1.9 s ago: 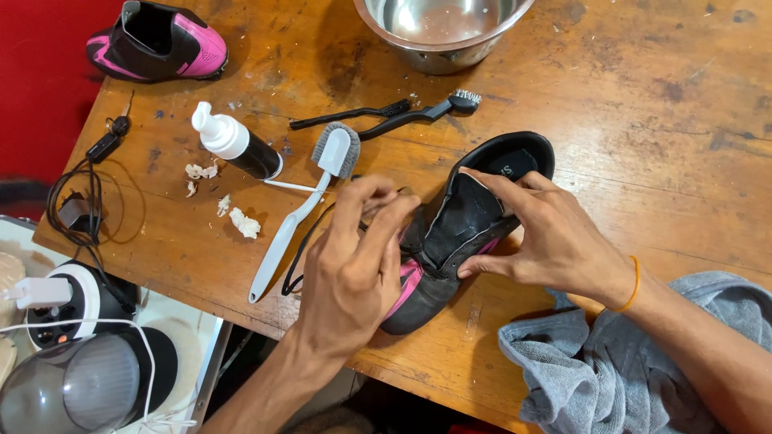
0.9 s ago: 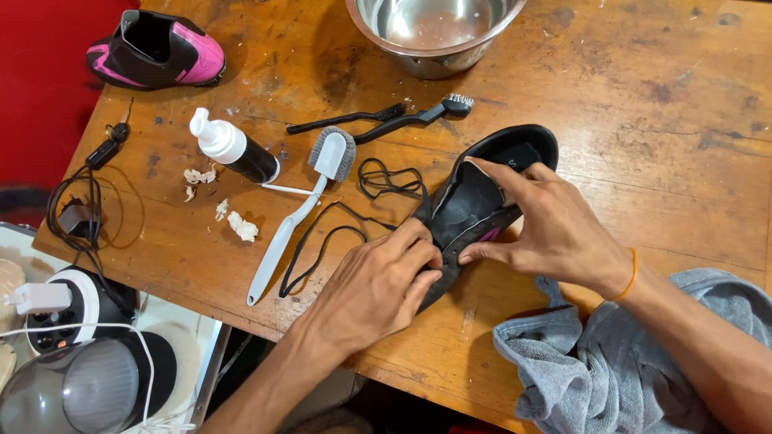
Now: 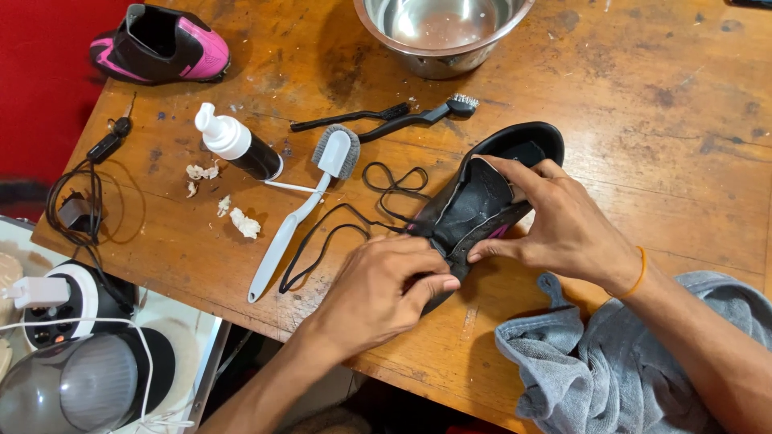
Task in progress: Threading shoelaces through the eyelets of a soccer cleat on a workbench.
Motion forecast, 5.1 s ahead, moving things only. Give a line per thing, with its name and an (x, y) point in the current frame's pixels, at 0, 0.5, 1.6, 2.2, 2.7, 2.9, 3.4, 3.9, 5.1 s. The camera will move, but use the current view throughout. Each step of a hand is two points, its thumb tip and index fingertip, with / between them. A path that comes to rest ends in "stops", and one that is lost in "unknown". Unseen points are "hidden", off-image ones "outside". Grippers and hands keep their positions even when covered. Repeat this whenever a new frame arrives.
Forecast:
black shoelace: (362, 217) (359, 210) (338, 221) (312, 243) (406, 243) (396, 230) (349, 245) (414, 316) (383, 254)
left hand: (456, 283)/(441, 285) (427, 287)/(437, 295) (458, 269)/(437, 238) (469, 263)/(439, 192) (414, 266)/(411, 280) (417, 239)/(393, 189) (458, 324)/(467, 306) (414, 246)/(434, 214) (280, 172)/(277, 192)
right hand: (473, 263)/(483, 157) (474, 263)/(488, 211) (471, 263)/(526, 237) (472, 257)/(513, 235) (465, 258)/(516, 234) (462, 260)/(517, 233) (468, 255)/(517, 234) (464, 265)/(517, 239) (472, 263)/(527, 238)

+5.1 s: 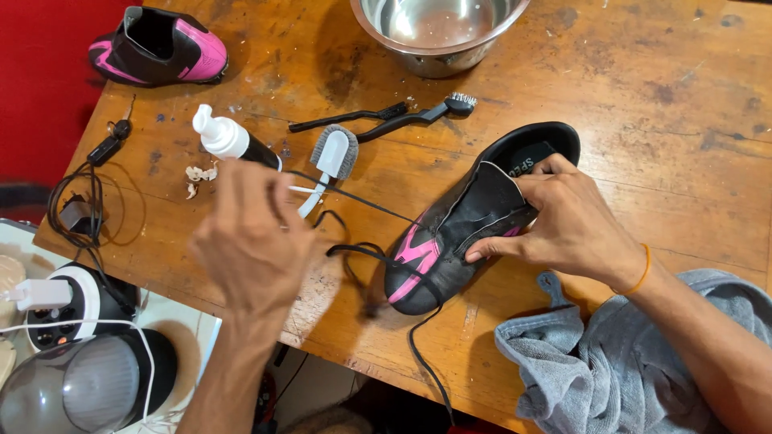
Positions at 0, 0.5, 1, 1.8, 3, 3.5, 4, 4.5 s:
black and pink soccer cleat: (478, 217) (478, 219) (477, 220) (475, 220) (491, 209) (485, 213) (486, 213) (480, 216)
black shoelace: (381, 253) (400, 281) (389, 239) (388, 244) (376, 227) (410, 255) (378, 230) (414, 256)
left hand: (277, 172)/(275, 192) (429, 242)/(415, 233) (334, 190)/(319, 162) (347, 206)/(348, 164) (310, 218)/(304, 235) (410, 239)/(414, 220) (351, 223)/(341, 219) (416, 232)/(416, 226)
right hand: (471, 261)/(526, 236) (471, 267)/(544, 225) (471, 265)/(538, 230) (468, 264)/(529, 233) (488, 251)/(524, 226) (481, 260)/(553, 217) (483, 259)/(547, 222) (475, 261)/(551, 217)

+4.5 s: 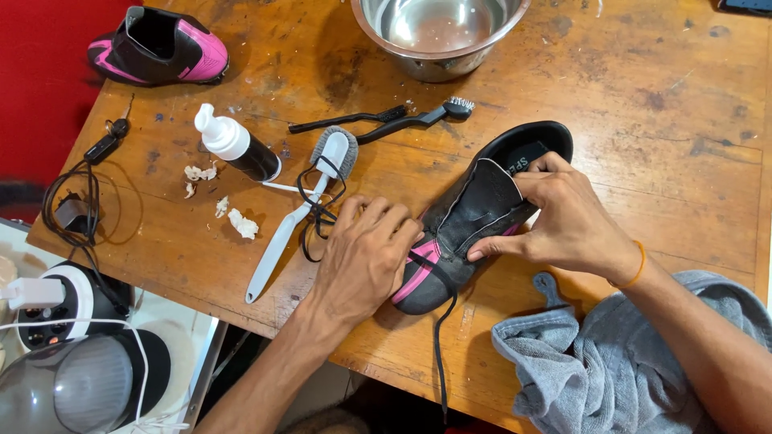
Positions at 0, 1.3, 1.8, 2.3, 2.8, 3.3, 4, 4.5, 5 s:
black and pink soccer cleat: (478, 217) (475, 228) (471, 224) (471, 216) (506, 217) (546, 186) (569, 166) stops
black shoelace: (413, 256) (425, 271) (405, 256) (394, 260) (353, 245) (362, 199) (449, 200) (423, 205) (452, 208)
left hand: (414, 231)/(415, 226) (423, 253)/(416, 249) (391, 230)/(394, 241) (417, 277)/(412, 222) (361, 237)/(369, 225) (315, 136)/(351, 124) (450, 153)/(452, 151) (443, 266)/(437, 161) (422, 211)/(431, 211)
right hand: (473, 261)/(546, 218) (471, 270)/(530, 233) (463, 266)/(535, 233) (462, 219)/(520, 223) (518, 165)/(558, 201) (569, 118)/(617, 168) (439, 214)/(425, 209) (436, 206)/(420, 178) (460, 199)/(455, 161)

